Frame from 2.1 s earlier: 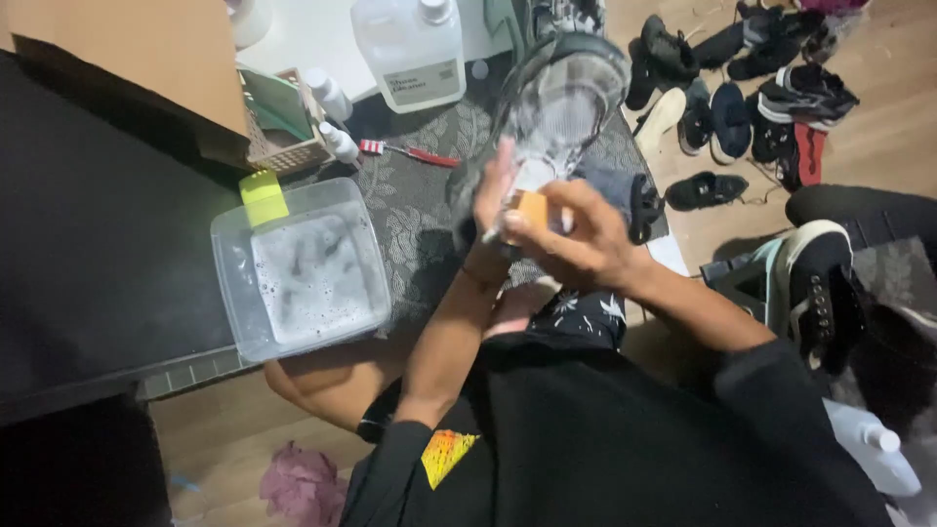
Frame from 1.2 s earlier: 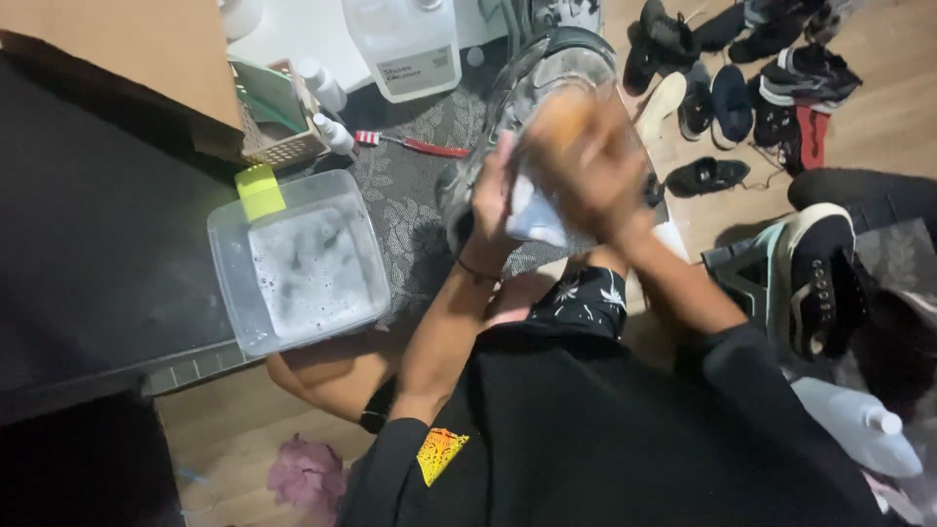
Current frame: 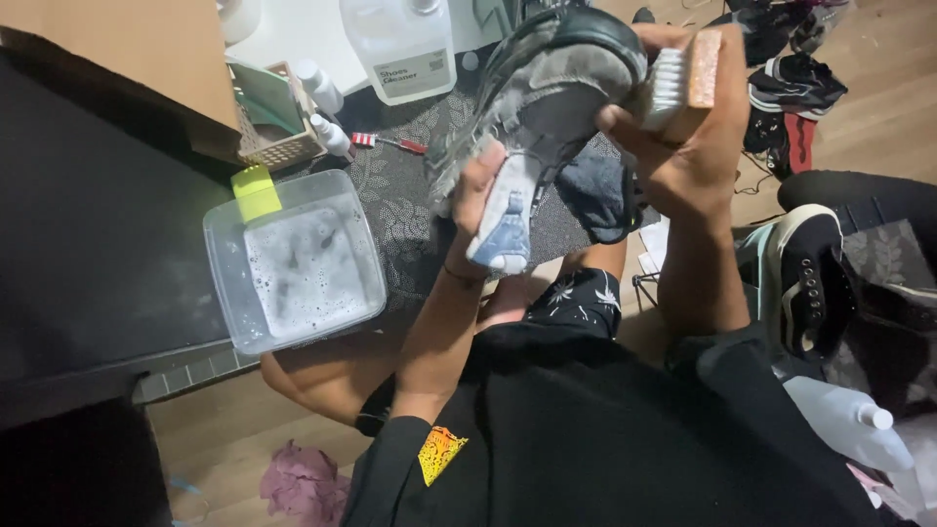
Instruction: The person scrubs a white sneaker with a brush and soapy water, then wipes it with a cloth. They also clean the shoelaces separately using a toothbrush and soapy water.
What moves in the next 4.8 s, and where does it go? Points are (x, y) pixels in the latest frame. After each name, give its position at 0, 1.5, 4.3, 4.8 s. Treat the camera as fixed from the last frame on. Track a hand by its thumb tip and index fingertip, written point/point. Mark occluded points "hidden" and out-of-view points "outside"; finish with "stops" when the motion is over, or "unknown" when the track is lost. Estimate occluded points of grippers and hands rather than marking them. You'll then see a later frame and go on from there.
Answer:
white and grey sneaker with teal accents: (534, 117) (534, 162) (499, 149) (525, 150)
wooden scrub brush with white bristles: (685, 81) (638, 90) (557, 156) (543, 216)
left hand: (518, 184)/(498, 153) (548, 226)/(552, 199) (515, 225)/(493, 191) (486, 220)/(507, 193)
right hand: (588, 117)/(640, 42) (627, 109)/(656, 50) (537, 165)/(536, 154) (525, 208)/(524, 201)

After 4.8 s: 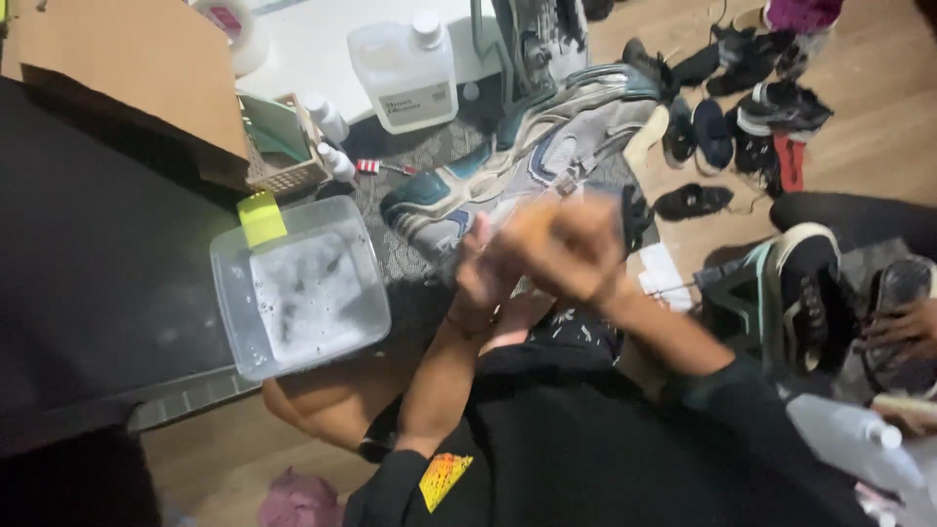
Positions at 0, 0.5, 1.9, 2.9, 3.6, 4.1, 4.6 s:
white and grey sneaker with teal accents: (520, 158) (511, 167) (542, 132) (476, 193) (477, 207) (484, 195) (466, 194)
wooden scrub brush with white bristles: (539, 224) (608, 139) (695, 115) (582, 153) (551, 185) (278, 282) (317, 267)
left hand: (483, 228)/(502, 202) (509, 235)/(506, 182) (456, 207)/(480, 160) (481, 234)/(476, 228) (435, 173)/(420, 153) (467, 154)/(461, 155) (454, 172)/(450, 168)
right hand: (520, 216)/(520, 210) (581, 144)/(581, 136) (668, 102)/(713, 42) (551, 182)/(540, 169) (552, 194)/(541, 136) (305, 291)/(267, 263) (332, 270)/(318, 261)

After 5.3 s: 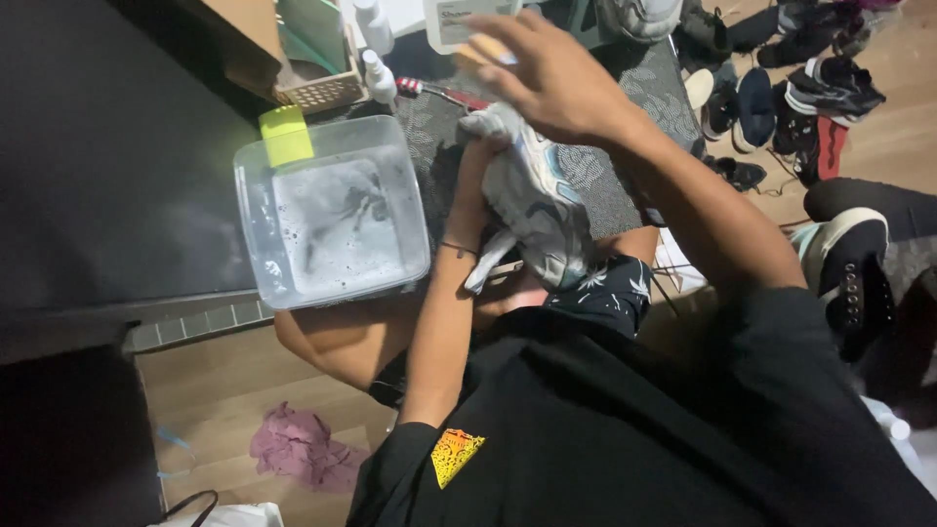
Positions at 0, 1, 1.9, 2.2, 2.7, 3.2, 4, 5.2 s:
white and grey sneaker with teal accents: (527, 193) (539, 194) (540, 194) (550, 194) (549, 178) (547, 184) (550, 177) (543, 179)
wooden scrub brush with white bristles: (488, 56) (537, 59) (564, 110) (533, 53) (603, 176) (582, 135) (603, 182) (586, 138)
left hand: (495, 140)/(509, 151) (518, 126)/(515, 133) (532, 122)/(522, 118) (526, 141)/(510, 109) (535, 121)/(518, 98) (536, 123)/(520, 100) (535, 118)/(508, 90) (528, 115)/(520, 112)
right hand: (487, 75)/(474, 23) (530, 82)/(524, 58) (553, 131)/(556, 100) (522, 64)/(530, 43) (595, 209)/(598, 167) (573, 156)/(577, 131) (596, 211)/(597, 176) (570, 156)/(578, 126)

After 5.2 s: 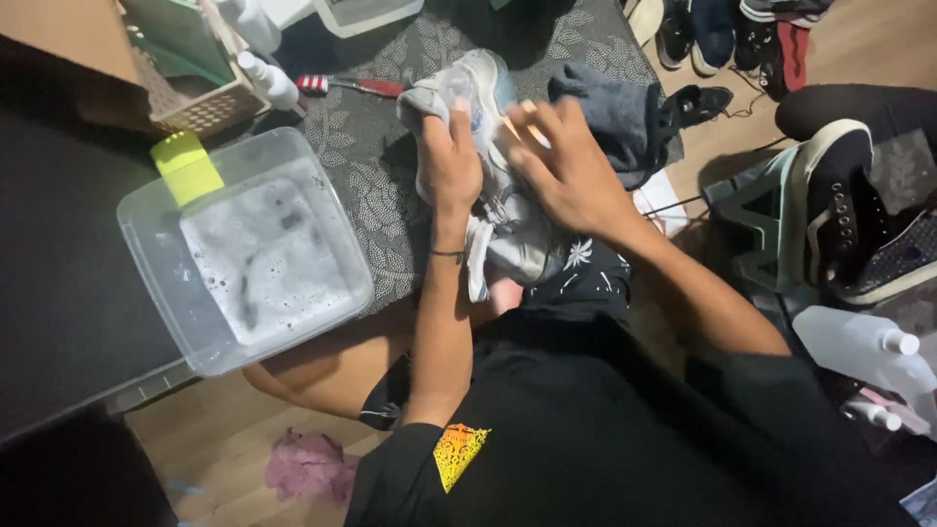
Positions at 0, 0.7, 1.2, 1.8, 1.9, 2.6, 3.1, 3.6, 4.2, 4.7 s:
white and grey sneaker with teal accents: (495, 173) (498, 187) (496, 182) (491, 160) (485, 173) (495, 194) (489, 156) (489, 177) (474, 163) (474, 156)
wooden scrub brush with white bristles: (527, 126) (507, 70) (488, 42) (520, 184) (498, 144) (439, 55) (530, 214) (448, 57) (498, 150) (499, 155)
left hand: (462, 107)/(455, 104) (457, 119)/(457, 106) (453, 117)/(457, 114) (458, 103)/(466, 116) (462, 113)/(460, 111) (442, 116)/(452, 111) (446, 109)/(453, 133) (442, 123)/(451, 121) (436, 115)/(445, 128) (441, 109)/(450, 131)
right hand: (514, 150)/(515, 115) (498, 91)/(493, 52) (474, 56)/(477, 34) (529, 221)/(502, 198) (508, 179)/(477, 156) (441, 89)/(419, 59) (533, 243)/(506, 222) (443, 74)/(430, 58) (494, 178)/(480, 148) (505, 192)/(480, 160)

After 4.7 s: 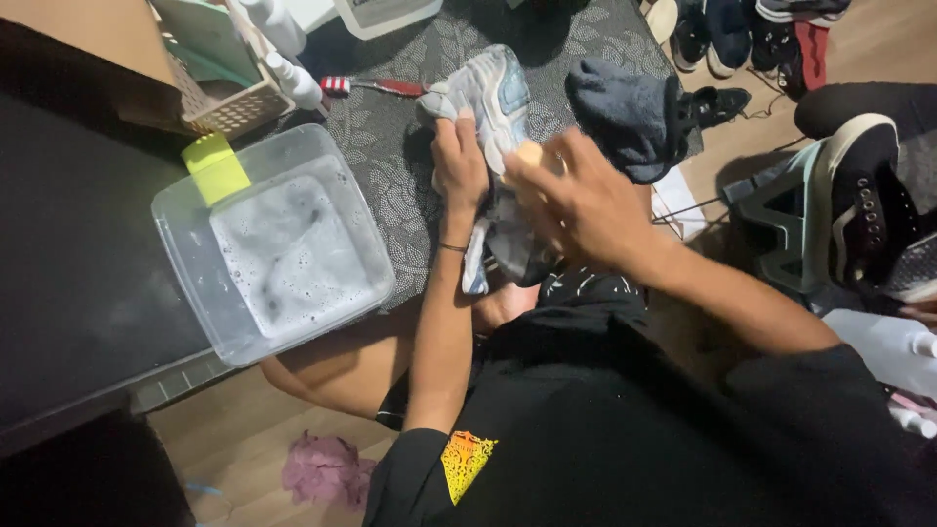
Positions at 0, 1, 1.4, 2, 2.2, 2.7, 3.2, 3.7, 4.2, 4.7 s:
white and grey sneaker with teal accents: (498, 161) (492, 164) (489, 160) (494, 175) (493, 189) (496, 157) (493, 181) (499, 141) (507, 180) (475, 146)
wooden scrub brush with white bristles: (527, 158) (518, 158) (513, 158) (467, 46) (442, 92) (520, 195) (460, 105) (535, 183) (465, 54) (497, 129)
left hand: (468, 115)/(475, 137) (460, 128)/(464, 143) (462, 123)/(470, 141) (433, 113)/(446, 88) (434, 118)/(456, 93) (449, 114)/(467, 97) (449, 125)/(455, 101) (449, 112)/(436, 96) (469, 131)/(468, 100) (438, 132)/(440, 108)
right hand: (532, 194)/(509, 162) (527, 203)/(495, 160) (521, 191)/(496, 159) (468, 69)/(457, 22) (444, 112)/(439, 76) (533, 227)/(516, 200) (467, 143)/(451, 110) (535, 222)/(518, 189) (461, 75)/(459, 32) (500, 157)/(491, 132)

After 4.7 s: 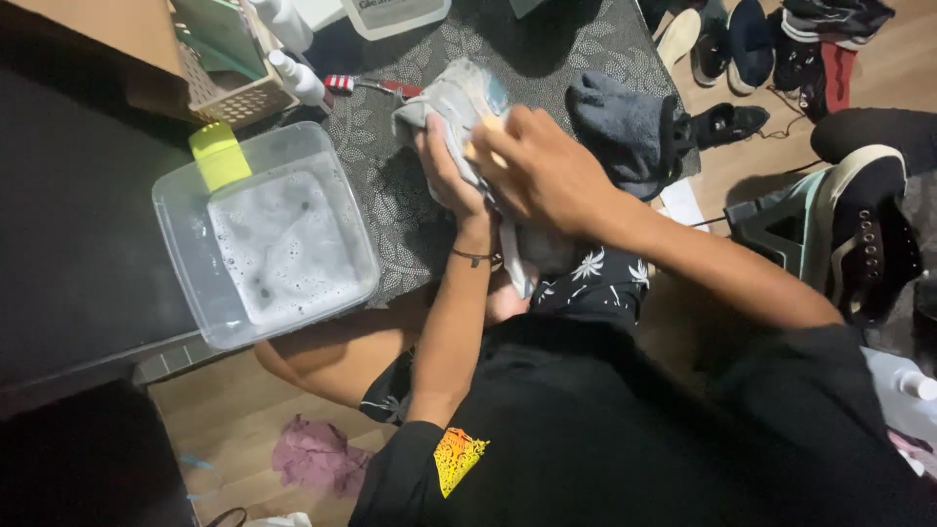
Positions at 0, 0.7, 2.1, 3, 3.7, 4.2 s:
white and grey sneaker with teal accents: (471, 154) (490, 155) (526, 162) (507, 170) (519, 170) (509, 167)
wooden scrub brush with white bristles: (488, 141) (518, 144) (603, 231) (587, 121) (576, 89) (548, 111)
left hand: (434, 139)/(438, 115) (466, 102)/(475, 111) (472, 98)/(483, 100) (518, 175)/(523, 187) (540, 194)/(540, 183) (528, 174)/(521, 180)
right hand: (489, 168)/(480, 143) (521, 176)/(509, 137) (608, 252)/(594, 210) (584, 143)/(609, 64) (561, 119)/(569, 59) (533, 156)/(524, 107)

